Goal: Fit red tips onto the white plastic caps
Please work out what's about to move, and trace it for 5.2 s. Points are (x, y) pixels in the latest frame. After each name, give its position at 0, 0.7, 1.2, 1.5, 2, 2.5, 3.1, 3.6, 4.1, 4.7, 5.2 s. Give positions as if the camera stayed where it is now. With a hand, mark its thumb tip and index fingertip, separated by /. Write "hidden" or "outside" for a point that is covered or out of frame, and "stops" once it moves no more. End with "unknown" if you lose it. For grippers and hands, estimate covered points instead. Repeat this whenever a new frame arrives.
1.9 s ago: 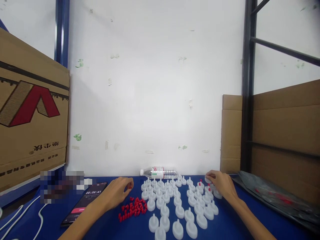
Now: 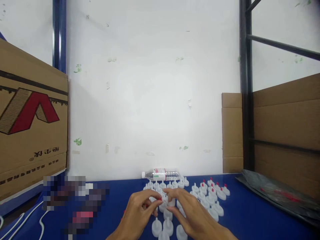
white plastic cap: (166, 198) (168, 200) (166, 202) (167, 206) (166, 206) (175, 194) (192, 182) (200, 177) (201, 177) (201, 179) (201, 181)
small red tip: hidden hidden (161, 201) (162, 204) (168, 193) (172, 184) hidden hidden hidden hidden (200, 177)
white plastic cap: hidden hidden hidden hidden hidden hidden hidden hidden hidden (192, 180) (166, 193)
left hand: (163, 200)/(162, 204) (162, 202)/(163, 205) (161, 203)/(163, 205) (162, 202)/(162, 220) (162, 205)/(159, 221) (148, 193)/(150, 198) (131, 193)/(132, 197) (128, 194)/(130, 198) (131, 202)/(133, 204) (136, 186)/(138, 190) (160, 198)/(167, 197)
right hand: (172, 208)/(168, 204) (173, 210)/(171, 209) (172, 212)/(171, 213) (172, 213)/(172, 217) (169, 217)/(169, 221) (176, 198)/(171, 196) (194, 171)/(189, 167) (201, 175)/(197, 174) (198, 175)/(195, 174) (192, 178)/(186, 177) (169, 197)/(162, 185)

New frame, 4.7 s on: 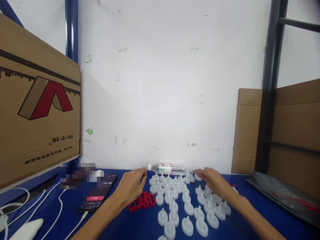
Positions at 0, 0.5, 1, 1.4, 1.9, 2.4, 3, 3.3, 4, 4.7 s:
white plastic cap: (198, 176) (174, 186) (179, 191) (178, 195) (180, 195) (178, 194) (176, 194) (174, 194) (198, 168) (202, 182)
left hand: (143, 177)/(145, 180) (168, 190)/(174, 190) (172, 197)/(181, 194) (172, 198)/(180, 196) (172, 194)/(179, 197) (180, 201)/(178, 188) (177, 198)/(179, 189) (179, 204)/(181, 203) (144, 178)/(146, 179) (141, 186)/(142, 189)
right hand: (199, 174)/(192, 172) (176, 190)/(170, 178) (177, 194)/(169, 179) (176, 196)/(169, 183) (175, 195)/(168, 183) (180, 199)/(166, 195) (182, 199)/(171, 198) (178, 203)/(172, 196) (199, 165)/(199, 165) (200, 174)/(201, 178)

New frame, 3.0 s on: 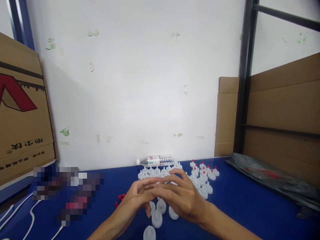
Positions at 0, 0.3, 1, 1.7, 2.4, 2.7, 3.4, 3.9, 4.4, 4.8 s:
white plastic cap: (156, 186) (154, 186) (183, 157) (188, 169) hidden hidden (184, 173) stops
white plastic cap: hidden hidden hidden hidden (179, 166) (178, 165) (153, 182) (151, 187) (149, 191) (172, 162)
small red tip: hidden hidden hidden hidden hidden (130, 174) hidden hidden hidden (172, 155)
left hand: (160, 189)/(164, 180) (162, 195)/(165, 193) (130, 174)/(133, 175) (128, 182)/(130, 185) (127, 185)/(130, 187) (133, 175)/(136, 175) (151, 183)/(159, 182) (150, 185)/(155, 190) (150, 185)/(148, 198) (128, 168)/(125, 180)
right hand: (164, 190)/(153, 191) (160, 194)/(152, 189) (184, 154)/(185, 154) (187, 162)/(188, 165) (178, 166)/(176, 168) (177, 165)/(175, 163) (165, 186)/(156, 187) (164, 189)/(160, 196) (158, 193)/(150, 194) (175, 164)/(171, 158)

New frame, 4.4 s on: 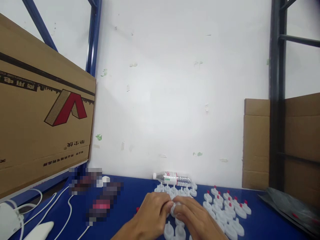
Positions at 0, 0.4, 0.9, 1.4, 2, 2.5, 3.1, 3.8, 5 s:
white plastic cap: (175, 209) (194, 182) (205, 190) hidden hidden hidden (206, 190) stops
small red tip: hidden (194, 175) hidden hidden hidden hidden (206, 185) stops
white plastic cap: hidden hidden hidden hidden (201, 186) (189, 198) (179, 200) (176, 202) hidden
small red tip: hidden hidden hidden hidden (148, 200) (148, 188) hidden hidden hidden
left hand: (172, 203)/(169, 217) (148, 180)/(144, 192) (145, 189)/(145, 194) (149, 197)/(151, 199) (152, 199)/(152, 204) (152, 190)/(153, 194) (170, 197)/(176, 199) (171, 199)/(172, 214) (150, 191)/(151, 200)
right hand: (181, 214)/(173, 213) (196, 186)/(191, 177) (203, 187)/(201, 186) (191, 180)/(193, 188) (200, 182)/(198, 183) (187, 201)/(186, 197) (182, 208)/(174, 196) (189, 211)/(179, 215) unknown

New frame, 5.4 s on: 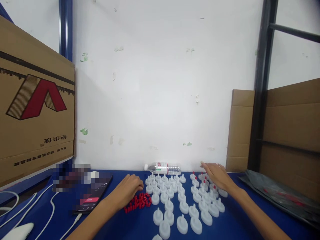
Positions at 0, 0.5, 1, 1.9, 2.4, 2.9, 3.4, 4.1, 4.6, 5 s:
white plastic cap: (203, 168) (201, 171) hidden hidden (202, 177) stops
white plastic cap: hidden hidden (202, 191) (189, 171) (170, 188) (169, 189) (168, 188) (167, 190) (166, 191) (166, 193)
small red tip: hidden hidden (142, 193) hidden hidden hidden hidden (162, 194) hidden hidden
left hand: (141, 185)/(141, 194) (144, 187)/(144, 197) (141, 190)/(143, 199) (146, 181)/(151, 182) (159, 191)/(166, 187) (158, 190)/(167, 189) (156, 189)/(165, 185) (163, 194)/(165, 194) (165, 205)/(169, 182) (169, 211)/(171, 184)
right hand: (202, 164)/(201, 169) (197, 169)/(197, 174) (204, 191)/(202, 191) (187, 172)/(186, 172) (166, 199)/(165, 181) (165, 201)/(164, 184) (165, 195)/(164, 181) (168, 194)/(161, 185) (166, 203)/(153, 198) (166, 205)/(157, 204)

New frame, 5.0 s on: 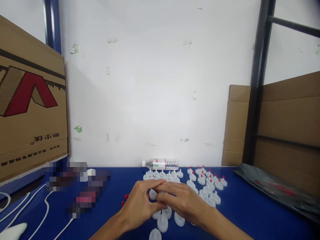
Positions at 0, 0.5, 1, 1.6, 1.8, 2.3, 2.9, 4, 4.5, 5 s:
white plastic cap: (163, 188) (163, 190) (200, 174) (198, 180) hidden hidden hidden (205, 180) stops
white plastic cap: hidden hidden hidden hidden (193, 189) (193, 189) (193, 190) (172, 189) (171, 190) (170, 192)
small red tip: hidden hidden hidden hidden hidden hidden (135, 188) hidden hidden (163, 192)
left hand: (167, 206)/(169, 179) (162, 204)/(165, 178) (139, 178)/(140, 185) (139, 181)/(142, 185) (139, 182)/(142, 187) (137, 183)/(138, 186) (137, 185)/(135, 189) (164, 192)/(167, 192) (165, 191)/(167, 191) (163, 191)/(164, 198)
right hand: (164, 200)/(155, 199) (167, 194)/(163, 197) (193, 169)/(195, 172) (199, 179)/(197, 181) (196, 175)/(196, 178) (186, 179)/(187, 184) (185, 182)/(185, 182) (174, 198)/(166, 186) (173, 199)/(163, 177) (170, 200)/(164, 179)

